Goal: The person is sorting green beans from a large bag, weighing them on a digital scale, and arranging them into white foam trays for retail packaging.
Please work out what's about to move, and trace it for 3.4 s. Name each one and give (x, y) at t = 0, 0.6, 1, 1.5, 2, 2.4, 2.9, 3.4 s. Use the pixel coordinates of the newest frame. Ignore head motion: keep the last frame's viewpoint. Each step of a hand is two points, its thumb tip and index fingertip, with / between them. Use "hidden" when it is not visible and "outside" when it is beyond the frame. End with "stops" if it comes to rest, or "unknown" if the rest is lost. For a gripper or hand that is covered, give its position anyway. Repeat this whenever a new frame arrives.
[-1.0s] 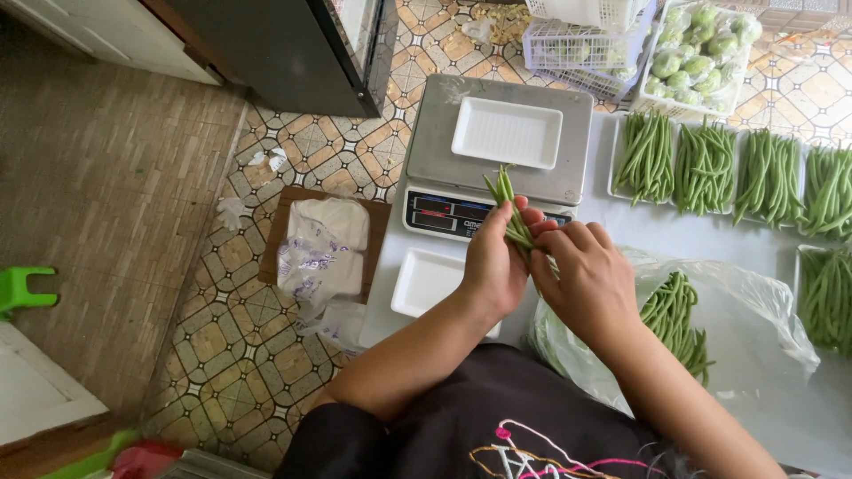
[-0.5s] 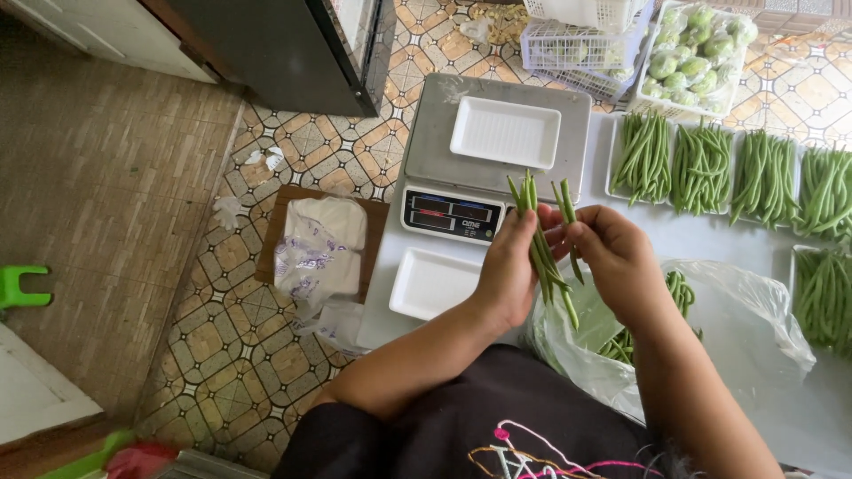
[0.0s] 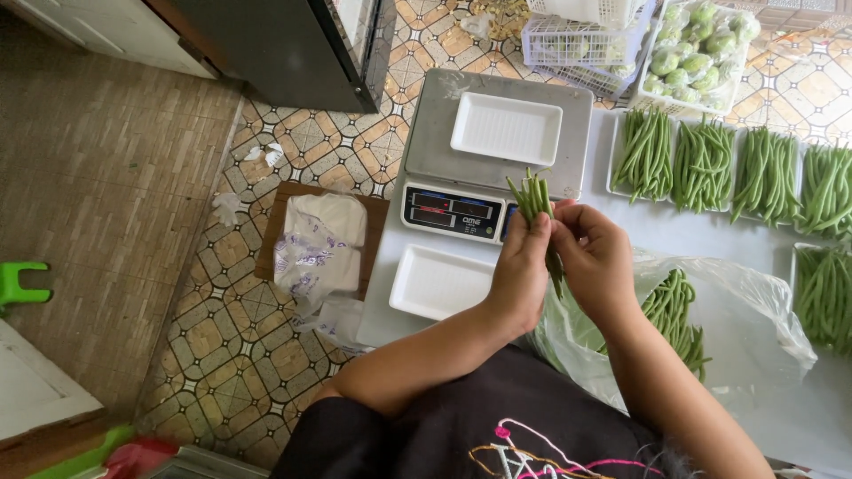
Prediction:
bunch of green beans: (543, 229) (545, 240) (525, 221) (483, 191) (483, 141) (489, 130) (487, 136) (494, 135)
left hand: (543, 211)/(552, 204) (532, 205)/(544, 206) (521, 209)/(533, 202) (490, 184)/(496, 182) (493, 139)/(491, 131) (455, 151)/(454, 145) (449, 156)/(448, 150) (441, 163)/(443, 157)
right hand: (543, 225)/(542, 225) (585, 213)/(575, 217) (527, 227)/(530, 222) (500, 211)/(498, 202) (506, 156)/(502, 152) (504, 140)/(503, 136) (501, 143)/(499, 130) (523, 122)/(495, 111)

